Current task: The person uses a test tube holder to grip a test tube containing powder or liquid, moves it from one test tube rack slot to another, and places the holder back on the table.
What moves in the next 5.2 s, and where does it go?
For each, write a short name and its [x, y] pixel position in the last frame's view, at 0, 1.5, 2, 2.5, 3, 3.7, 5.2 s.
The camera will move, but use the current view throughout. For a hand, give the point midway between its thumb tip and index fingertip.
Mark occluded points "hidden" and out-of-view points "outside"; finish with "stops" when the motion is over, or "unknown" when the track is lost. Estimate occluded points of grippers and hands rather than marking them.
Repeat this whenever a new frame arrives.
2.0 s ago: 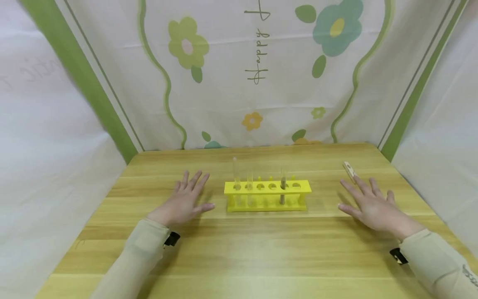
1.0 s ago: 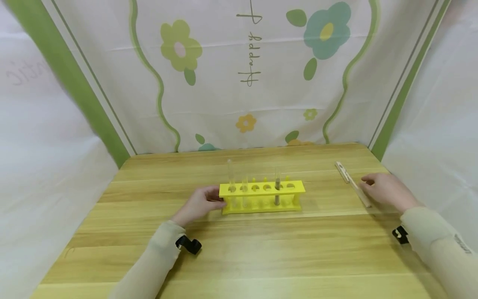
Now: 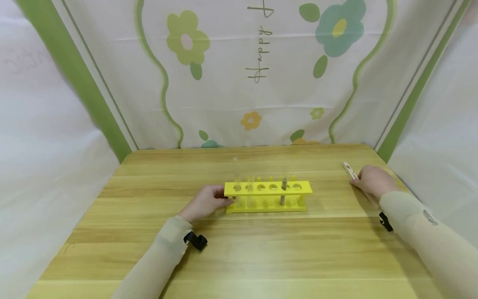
wooden test tube holder: [355, 177] [326, 160] [311, 164] [306, 167] [306, 168] [304, 177] [301, 186]
right hand: [357, 186] [329, 167] [314, 168] [309, 171] [309, 173] [308, 182] [305, 187]

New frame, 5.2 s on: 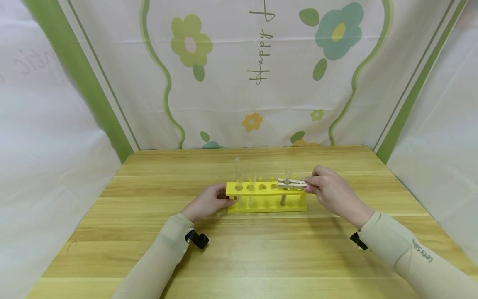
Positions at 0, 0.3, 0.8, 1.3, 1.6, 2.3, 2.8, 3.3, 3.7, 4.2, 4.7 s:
wooden test tube holder: [302, 184] [302, 184] [304, 179] [308, 172] [309, 169] [319, 157] [325, 153] [326, 157] [324, 161] [322, 164] [319, 170]
glass test tube with gray-brown powder: [287, 184] [287, 184] [287, 181] [290, 173] [291, 169] [299, 158] [305, 155] [307, 159] [306, 162] [304, 166] [302, 171]
right hand: [305, 186] [306, 187] [307, 184] [312, 177] [313, 174] [323, 162] [330, 160] [332, 164] [330, 166] [326, 170] [324, 175]

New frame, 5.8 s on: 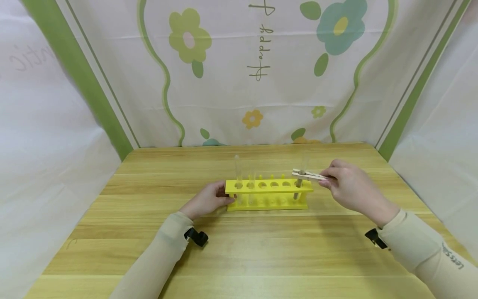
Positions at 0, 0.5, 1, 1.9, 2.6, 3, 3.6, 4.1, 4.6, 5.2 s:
wooden test tube holder: [317, 177] [316, 180] [315, 181] [315, 182] [317, 178] [320, 174] [323, 168] [333, 158] [338, 157] [342, 160]
right hand: [321, 182] [321, 185] [320, 186] [321, 185] [323, 181] [325, 177] [329, 170] [337, 163] [342, 162] [344, 165]

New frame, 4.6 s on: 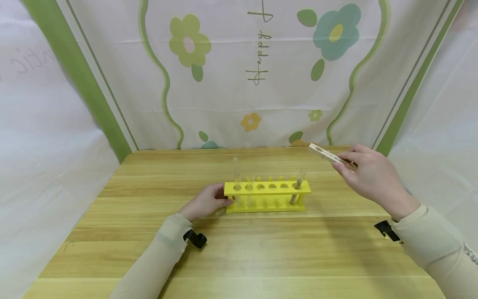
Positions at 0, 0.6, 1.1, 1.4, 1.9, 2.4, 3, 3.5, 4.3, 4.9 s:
wooden test tube holder: [335, 159] [338, 162] [338, 171] [335, 179] [329, 189] [323, 189] [317, 183] [314, 180] stops
right hand: [338, 164] [340, 167] [339, 177] [337, 186] [331, 194] [325, 195] [319, 189] [318, 186] stops

